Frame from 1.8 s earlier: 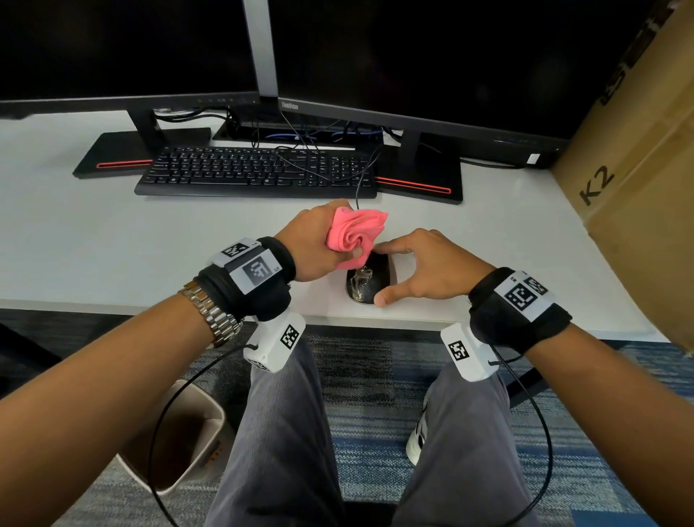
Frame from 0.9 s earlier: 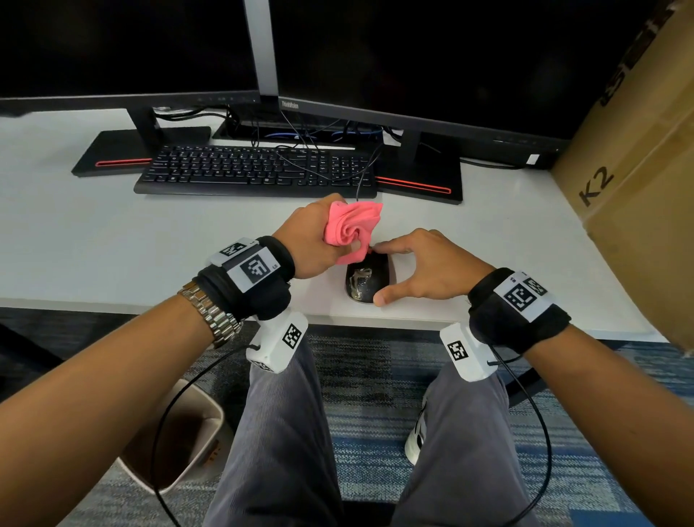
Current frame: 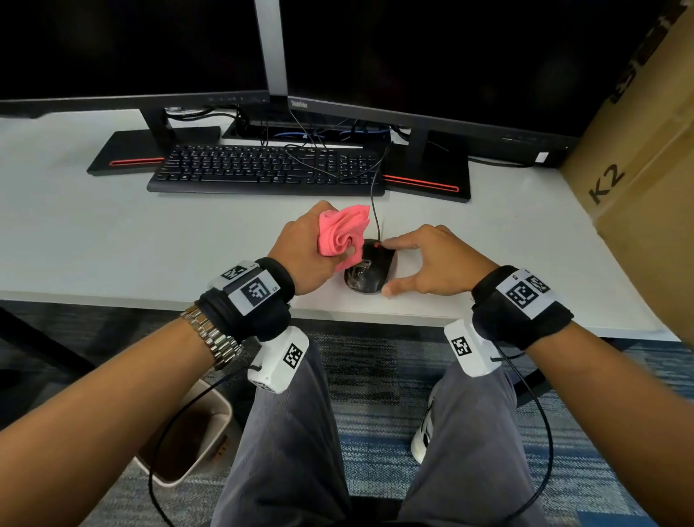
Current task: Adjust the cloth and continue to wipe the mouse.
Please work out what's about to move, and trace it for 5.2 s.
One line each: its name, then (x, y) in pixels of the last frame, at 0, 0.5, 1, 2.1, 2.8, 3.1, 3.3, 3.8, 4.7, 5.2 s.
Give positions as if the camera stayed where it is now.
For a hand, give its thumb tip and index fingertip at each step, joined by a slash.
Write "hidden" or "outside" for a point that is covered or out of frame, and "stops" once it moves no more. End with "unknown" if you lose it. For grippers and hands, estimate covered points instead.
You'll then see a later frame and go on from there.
pink cloth: (343, 233) (342, 238) (338, 241) (335, 241) (351, 209) (364, 219) (357, 224) (349, 236) (356, 233) (339, 209)
left hand: (352, 249)/(343, 230) (350, 259)/(342, 237) (345, 261)/(337, 239) (341, 261)/(334, 243) (357, 231)/(347, 213) (364, 239)/(358, 222) (361, 244)/(352, 229) (355, 253)/(345, 236) (365, 250)/(357, 238) (355, 223)/(349, 206)

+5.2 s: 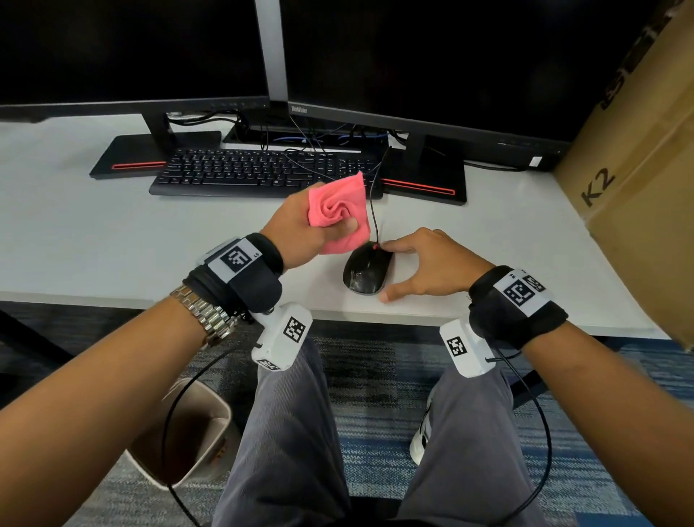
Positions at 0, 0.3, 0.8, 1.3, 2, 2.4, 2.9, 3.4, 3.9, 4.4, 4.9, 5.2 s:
pink cloth: (339, 211) (344, 220) (365, 237) (387, 221) (399, 230) (395, 237) (385, 246) (394, 235) (423, 223) (409, 234) (415, 239) (412, 233)
left hand: (354, 224)/(348, 208) (359, 233)/(360, 220) (364, 249)/(352, 214) (368, 224)/(359, 199) (360, 238)/(351, 224) (356, 282)/(347, 251) (364, 293)/(353, 242) (363, 295)/(358, 230) (374, 293)/(364, 219) (375, 296)/(369, 224) stops
right hand: (379, 298)/(381, 246) (378, 257)/(378, 222) (383, 227)/(383, 217) (375, 230)/(380, 206) (388, 243)/(400, 231) (381, 254)/(377, 236) (369, 264)/(381, 252) (381, 251)/(379, 235) (426, 230)/(414, 223) (409, 239)/(418, 238) (413, 242)/(422, 236) (408, 241)/(415, 237)

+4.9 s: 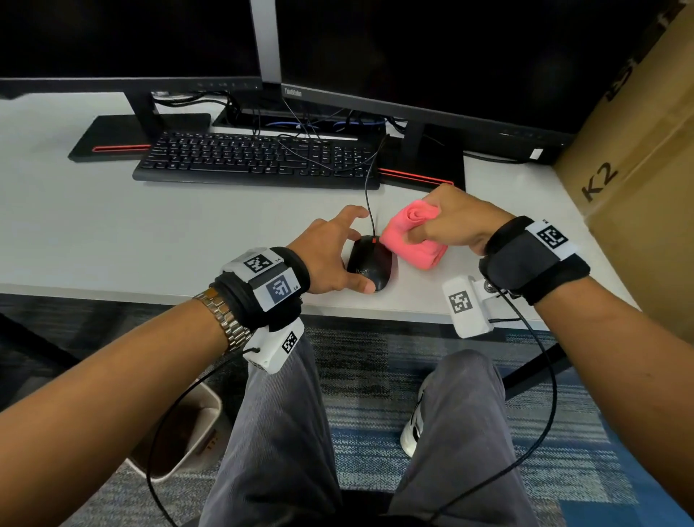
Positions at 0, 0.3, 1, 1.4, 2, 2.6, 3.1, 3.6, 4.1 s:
pink cloth: (413, 233) (410, 226) (407, 235) (405, 240) (401, 241) (407, 239) (408, 240) (408, 251) (410, 251)
left hand: (371, 292)/(366, 217) (371, 291)/(368, 217) (371, 292)/(366, 218) (378, 290)/(366, 221) (381, 286)/(379, 240) (376, 281)/(388, 249) (377, 282)/(382, 249) (377, 281)/(386, 250) (377, 280)/(389, 251)
right hand: (411, 235)/(420, 229) (405, 234)/(413, 230) (405, 245)/(411, 242) (407, 248)/(399, 249) (402, 252)/(398, 248) (403, 251)/(404, 247) (407, 251)/(412, 251) (410, 261)/(411, 262) (417, 261)/(410, 263)

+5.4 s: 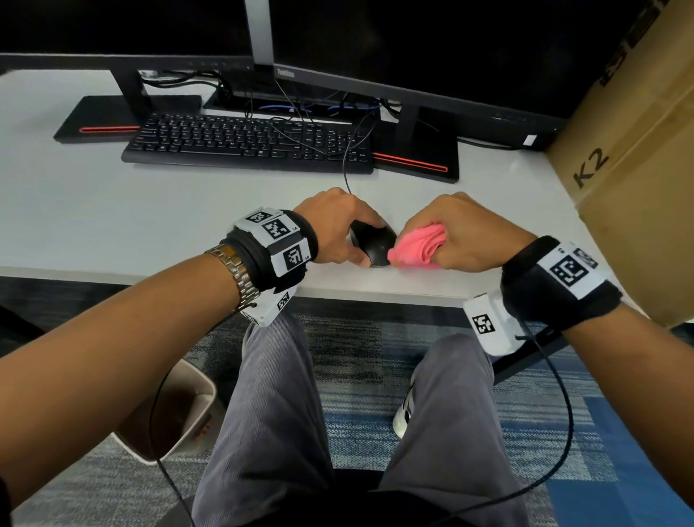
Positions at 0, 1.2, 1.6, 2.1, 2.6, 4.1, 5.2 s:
pink cloth: (419, 246) (376, 229) (357, 236) (401, 252) (414, 226) (379, 169) (316, 185)
black wired mouse: (373, 242) (369, 252) (368, 260) (368, 241) (374, 240) stops
left hand: (369, 261)/(386, 227) (353, 273)/(354, 234) (350, 276)/(353, 240) (357, 285)/(385, 230) (397, 247)/(395, 200) (365, 175)/(352, 163) (325, 170)/(309, 155)
right hand: (417, 255)/(401, 254) (359, 235)/(390, 239) (358, 250)/(364, 242) (411, 257)/(418, 260) (397, 230)/(394, 219) (388, 181)/(388, 162) (345, 188)/(360, 168)

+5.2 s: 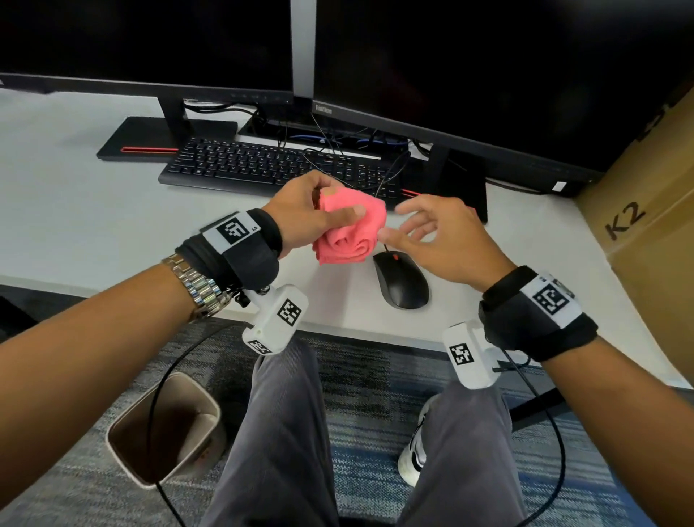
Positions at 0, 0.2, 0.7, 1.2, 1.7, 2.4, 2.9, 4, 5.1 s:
pink cloth: (349, 224) (364, 223) (360, 229) (358, 225) (361, 227) (382, 249) (388, 252) (392, 265) (390, 274)
black wired mouse: (401, 279) (401, 279) (401, 279) (401, 279) (399, 279) (418, 286) (420, 287) (426, 290) (427, 291)
left hand: (360, 210)/(344, 194) (376, 229)/(356, 195) (371, 237)/(365, 219) (375, 228)/(366, 211) (377, 235)/(361, 219) (390, 263)/(383, 227) (389, 264)/(390, 237) (396, 279)/(397, 249) (395, 283)/(389, 257)
right hand: (379, 230)/(393, 209) (381, 237)/(379, 192) (381, 228)/(395, 188) (381, 215)/(406, 233) (374, 283)/(408, 242) (409, 301)/(413, 273) stops

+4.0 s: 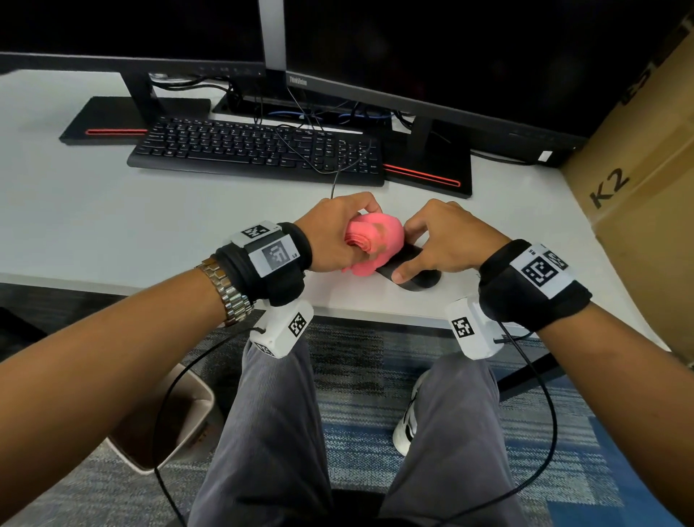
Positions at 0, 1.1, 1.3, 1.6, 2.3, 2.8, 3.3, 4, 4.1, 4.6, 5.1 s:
pink cloth: (373, 241) (372, 251) (357, 219) (342, 227) (385, 249) (353, 214) (384, 223) (341, 200) (333, 205) (334, 209) (331, 211)
black wired mouse: (409, 266) (410, 267) (400, 264) (400, 264) (416, 270) (398, 266) (399, 268) (383, 255) (385, 257) stops
left hand: (377, 255)/(377, 225) (377, 260)/(370, 234) (357, 232)/(350, 205) (347, 242)/(342, 213) (379, 260)/(385, 232) (354, 223)/(351, 196) (377, 229)/(379, 201) (350, 206)/(337, 187) (346, 208)/(331, 189) (347, 207)/(340, 191) (331, 214)/(323, 187)
right hand: (391, 277)/(397, 252) (391, 278)/(394, 249) (392, 278)/(397, 246) (392, 278)/(396, 248) (389, 283)/(395, 257) (391, 286)/(395, 250) (390, 286)/(393, 251) (368, 245)/(413, 254) (369, 237)/(419, 246) (395, 197)/(423, 207) (347, 219)/(351, 193)

